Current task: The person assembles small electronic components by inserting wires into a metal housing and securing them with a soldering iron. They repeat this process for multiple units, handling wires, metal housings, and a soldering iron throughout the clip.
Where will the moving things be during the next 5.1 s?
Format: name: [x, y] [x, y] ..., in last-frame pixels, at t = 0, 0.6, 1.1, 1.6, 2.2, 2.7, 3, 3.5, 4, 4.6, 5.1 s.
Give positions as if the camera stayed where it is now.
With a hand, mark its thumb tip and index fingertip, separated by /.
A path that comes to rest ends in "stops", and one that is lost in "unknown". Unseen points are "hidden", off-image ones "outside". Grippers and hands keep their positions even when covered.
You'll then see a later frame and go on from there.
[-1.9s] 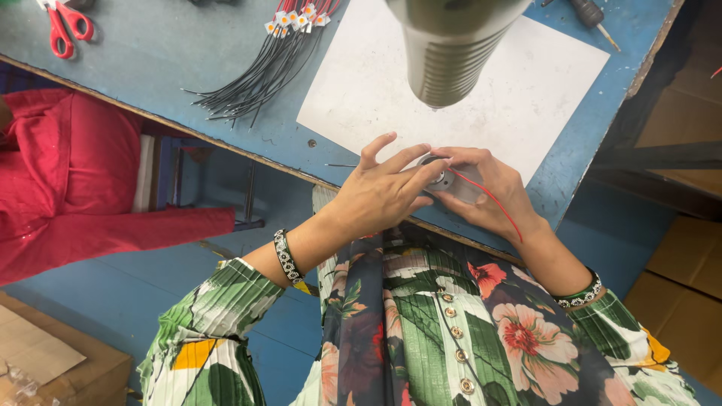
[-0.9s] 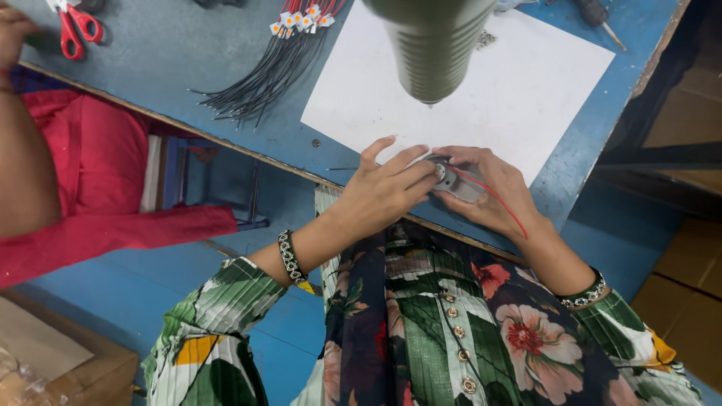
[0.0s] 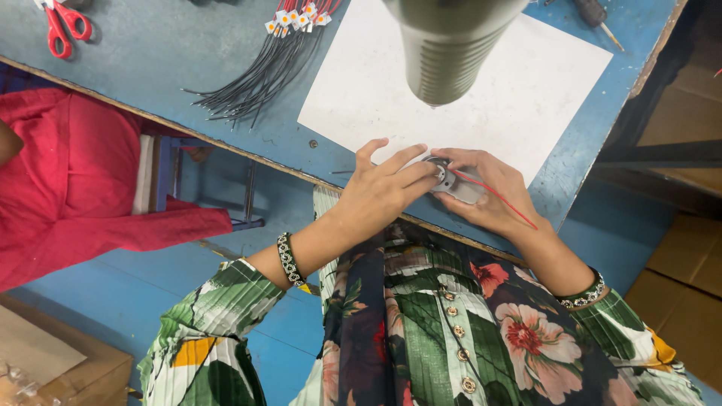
round gray metal housing: [441, 176] [439, 176] [439, 176] [435, 176] [431, 175] [425, 178] [424, 174] [426, 175] [425, 175] [426, 170] [412, 171]
left hand: [416, 189]/[433, 179] [414, 193]/[434, 178] [418, 188]/[430, 180] [415, 191]/[430, 179] [419, 212]/[427, 190] [444, 194]/[424, 147] [443, 188]/[427, 147] [445, 184]/[429, 148] [444, 185]/[430, 146] [446, 183]/[429, 164] [428, 187]/[412, 170]
right hand: [436, 194]/[454, 163] [437, 196]/[453, 166] [434, 192]/[452, 164] [434, 194]/[449, 165] [434, 195]/[451, 167] [445, 170]/[442, 167] [444, 165]/[445, 163] [449, 157]/[448, 158] [441, 151]/[447, 153] [446, 149]/[452, 147] [450, 153]/[453, 146]

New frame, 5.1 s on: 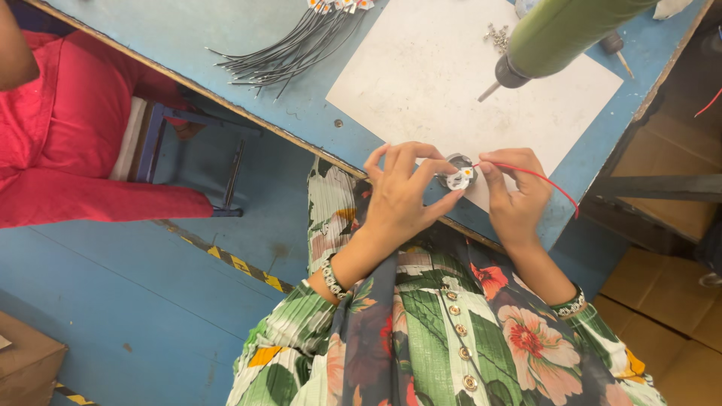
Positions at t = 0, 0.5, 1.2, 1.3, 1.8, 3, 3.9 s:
LED chip with red and black wires: [465, 175] [463, 177] [462, 174] [462, 173] [462, 173] [473, 202] [466, 200]
left hand: [459, 190]/[448, 170] [461, 186]/[459, 169] [457, 184]/[459, 164] [455, 183]/[459, 166] [453, 182]/[459, 168] [454, 209]/[474, 202] [461, 208]/[465, 188]
right hand: [483, 161]/[486, 156] [488, 166]/[490, 163] [502, 160]/[495, 162] [501, 165]/[498, 164] [575, 171]/[540, 157] [484, 188]/[493, 183] [479, 204]/[486, 198]

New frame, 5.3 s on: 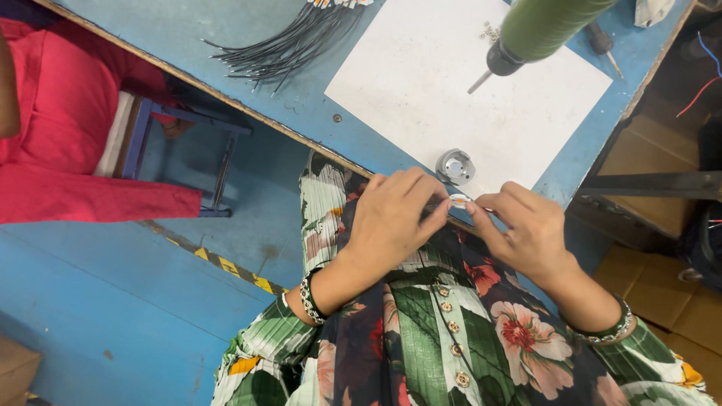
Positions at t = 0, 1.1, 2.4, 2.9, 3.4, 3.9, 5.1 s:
LED chip with red and black wires: [458, 201] [458, 171] [458, 151] [459, 153] [465, 159] [470, 165] [473, 163]
left hand: [449, 204]/[438, 197] [451, 173]/[434, 172] [452, 157]/[453, 152] [453, 163]/[452, 154] [453, 165]/[458, 160] [460, 164]/[461, 164] [460, 153]/[461, 143]
right hand: [471, 205]/[479, 204] [471, 172]/[481, 171] [469, 150]/[480, 144] [469, 153]/[479, 148] [475, 162]/[486, 158] [479, 162]/[490, 162] [466, 167]/[473, 156]

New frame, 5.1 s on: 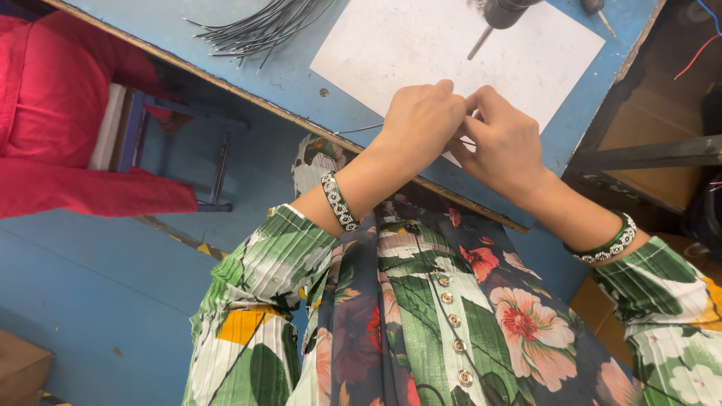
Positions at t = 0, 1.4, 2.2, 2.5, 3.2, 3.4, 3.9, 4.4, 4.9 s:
LED chip with red and black wires: [459, 138] [460, 137] [463, 139] [452, 148] [456, 143] [455, 142] [450, 141] stops
left hand: [446, 129]/[446, 117] [452, 128]/[453, 120] [441, 140]/[443, 140] [437, 154]/[437, 139] [436, 154]/[438, 135] [435, 145]/[437, 138] [432, 148]/[449, 129] [433, 143]/[452, 125] [426, 149]/[435, 134]
right hand: [452, 141]/[458, 129] [466, 143]/[457, 136] [468, 138]/[473, 137] [452, 167]/[457, 150] [448, 158]/[453, 141] [452, 163]/[463, 142] [425, 164]/[463, 99] [426, 166]/[458, 106] [425, 163]/[460, 107]

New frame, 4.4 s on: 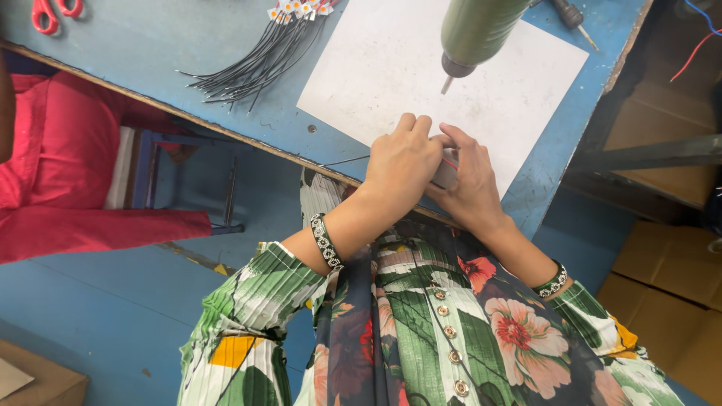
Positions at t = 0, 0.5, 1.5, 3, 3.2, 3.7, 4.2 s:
left hand: [425, 161]/[441, 142] [417, 167]/[425, 152] [416, 182]/[416, 183] [419, 185]/[424, 183] [419, 186]/[428, 182] [420, 184]/[429, 179] [421, 184]/[432, 170]
right hand: [420, 183]/[444, 125] [418, 181]/[445, 127] [423, 192]/[449, 134] [426, 192]/[452, 144] [427, 191]/[454, 145] [455, 186]/[471, 127] [489, 51]/[496, 39]

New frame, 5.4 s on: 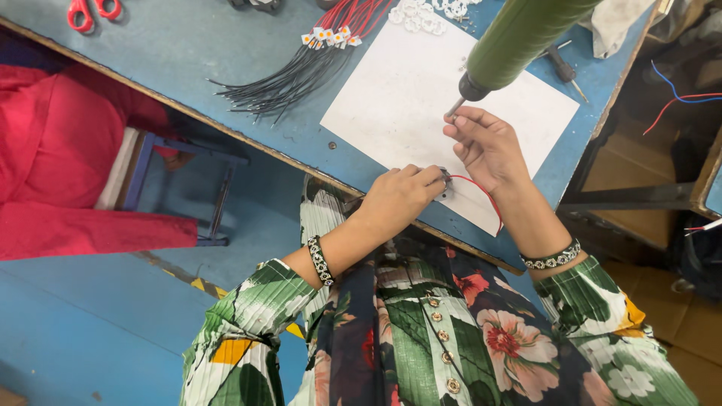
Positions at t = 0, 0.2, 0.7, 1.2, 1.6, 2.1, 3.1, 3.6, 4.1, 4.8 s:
green electric screwdriver: [519, 37] [527, 37] [549, 41] [550, 46] [534, 40] [543, 29] [637, 170] [611, 162] [605, 160] [594, 138]
tiny metal screw: [448, 117] [451, 121] [460, 127] [455, 132] [454, 124] [451, 127] [452, 196] [438, 190] [438, 187] hidden
right hand: [461, 121]/[457, 113] [461, 118]/[457, 112] [468, 125]/[467, 117] [462, 136]/[460, 127] [458, 127]/[456, 118] [510, 73]/[503, 38] outside/[631, 144] [705, 231]/[569, 153] [698, 214]/[554, 155] [695, 179]/[542, 143]

